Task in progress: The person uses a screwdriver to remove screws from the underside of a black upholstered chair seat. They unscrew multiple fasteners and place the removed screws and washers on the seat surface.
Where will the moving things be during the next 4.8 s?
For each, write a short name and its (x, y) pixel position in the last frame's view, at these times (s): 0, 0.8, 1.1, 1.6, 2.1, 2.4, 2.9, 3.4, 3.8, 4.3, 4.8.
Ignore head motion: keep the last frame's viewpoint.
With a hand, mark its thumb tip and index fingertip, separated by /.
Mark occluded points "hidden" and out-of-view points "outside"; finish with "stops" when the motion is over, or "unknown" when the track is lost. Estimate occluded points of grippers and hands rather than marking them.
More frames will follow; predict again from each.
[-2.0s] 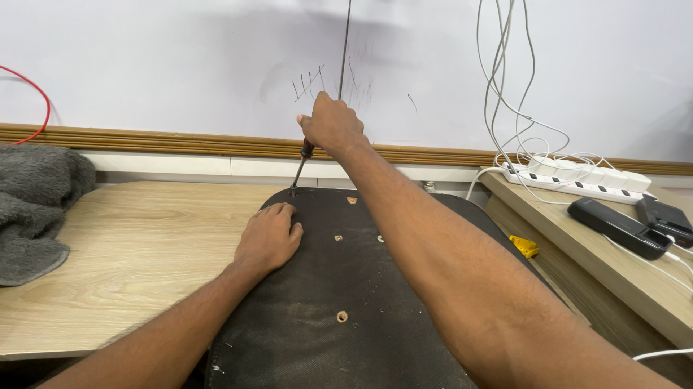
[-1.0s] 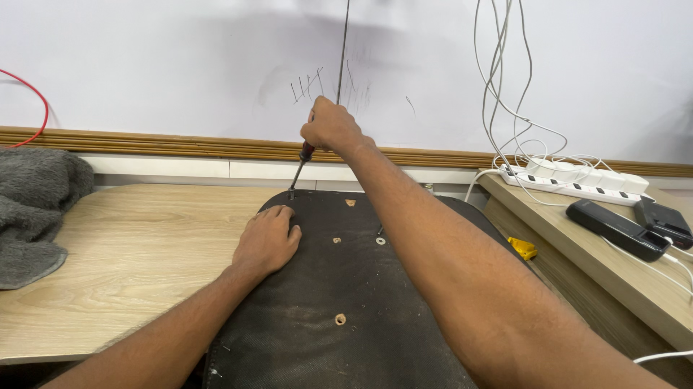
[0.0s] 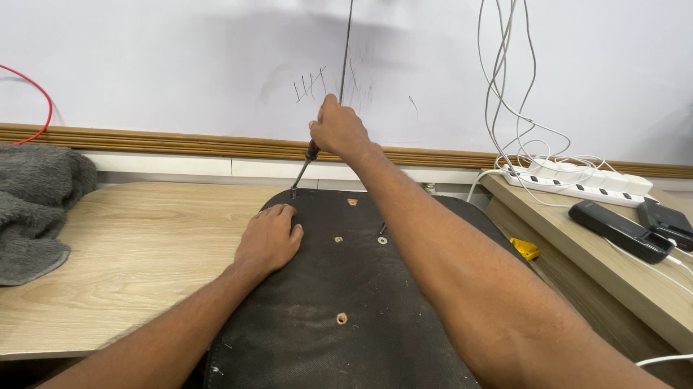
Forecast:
right hand: (314, 125)/(324, 119) (304, 130)/(323, 122) (314, 129)/(313, 121) (311, 129)/(321, 116) (313, 127)/(330, 124) (314, 129)/(325, 124) (319, 128)/(326, 115) (302, 128)/(313, 111) (306, 121)/(321, 115) (321, 131)/(327, 123) (305, 124)/(320, 113)

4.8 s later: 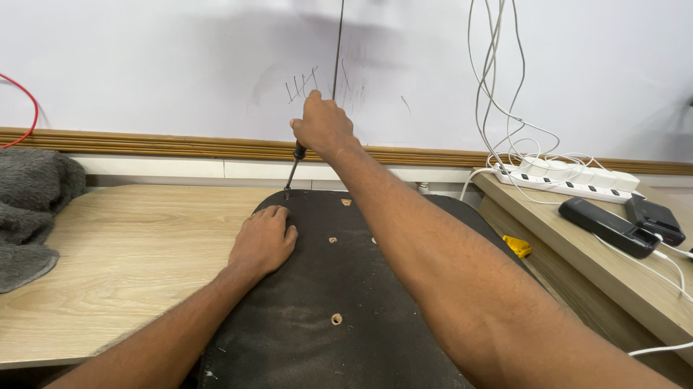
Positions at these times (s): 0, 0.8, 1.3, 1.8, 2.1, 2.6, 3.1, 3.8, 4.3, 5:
right hand: (296, 124)/(311, 113) (296, 126)/(301, 116) (299, 128)/(293, 126) (296, 135)/(295, 124) (290, 129)/(306, 126) (285, 121)/(302, 118) (287, 124)/(304, 122) (295, 127)/(314, 128) (308, 124)/(306, 122) (296, 122)/(314, 112)

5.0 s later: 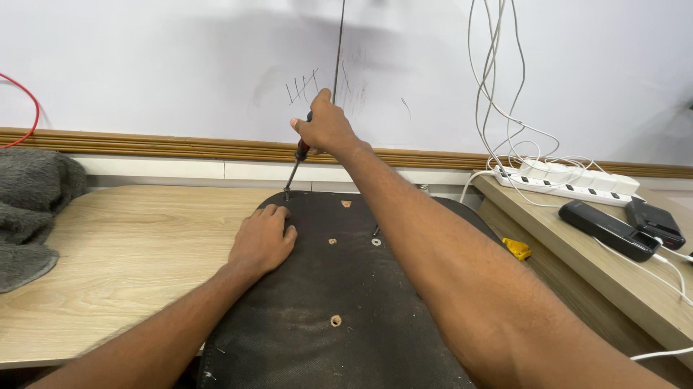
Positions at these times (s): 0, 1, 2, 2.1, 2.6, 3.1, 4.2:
right hand: (297, 122)/(315, 112) (286, 122)/(294, 114) (288, 115)/(305, 116) (290, 118)/(306, 118) (289, 120)/(307, 107) (293, 124)/(303, 109) (289, 106)/(313, 112)

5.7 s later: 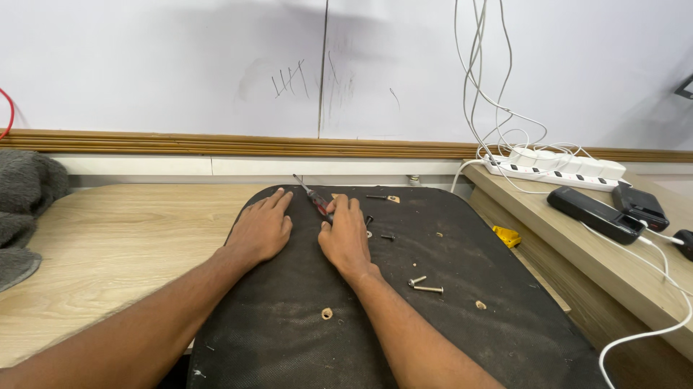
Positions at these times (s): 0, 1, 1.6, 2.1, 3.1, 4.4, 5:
red and black screwdriver: (317, 201) (316, 194) (317, 196) (321, 209) (282, 201) (255, 199) (186, 198)
black upholstered chair seat: (381, 287) (381, 287) (381, 287) (388, 288) (349, 281) (310, 282) (229, 286)
left hand: (287, 217)/(285, 193) (299, 220)/(297, 205) (301, 218)/(291, 200) (273, 224)/(232, 216) (227, 227)/(201, 250) (259, 222)/(253, 199) (183, 223)/(184, 197)
right hand: (325, 225)/(331, 208) (307, 226)/(306, 209) (307, 223)/(306, 217) (330, 207)/(337, 214) (282, 209)/(292, 214) (420, 217)/(431, 226) (356, 217)/(377, 226)

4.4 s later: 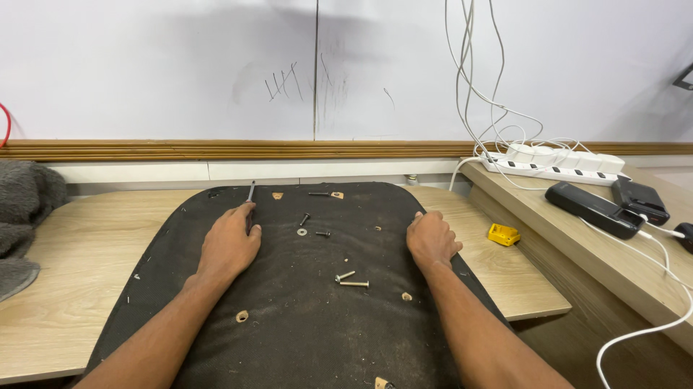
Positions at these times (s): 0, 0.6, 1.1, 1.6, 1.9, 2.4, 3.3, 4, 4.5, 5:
red and black screwdriver: (250, 204) (180, 206) (164, 205) (140, 206) (190, 194) (240, 212) (247, 214) stops
black upholstered chair seat: (305, 286) (224, 294) (198, 292) (163, 295) stops
short black screw: hidden hidden hidden hidden (292, 211) (280, 228) (277, 216) stops
left hand: (255, 227)/(248, 204) (179, 232)/(178, 205) (164, 226)/(157, 200) (139, 224)/(131, 199) (192, 214)/(180, 189) (242, 225)/(232, 206) (245, 229)/(238, 210) stops
right hand: (418, 215)/(430, 223) (353, 217)/(375, 225) (332, 216)/(350, 225) (303, 213)/(322, 219) (282, 209)/(287, 210) (279, 219)/(282, 210) (276, 222)/(286, 209) (274, 225)/(284, 211) (275, 225)/(283, 206) (273, 224)/(284, 211)

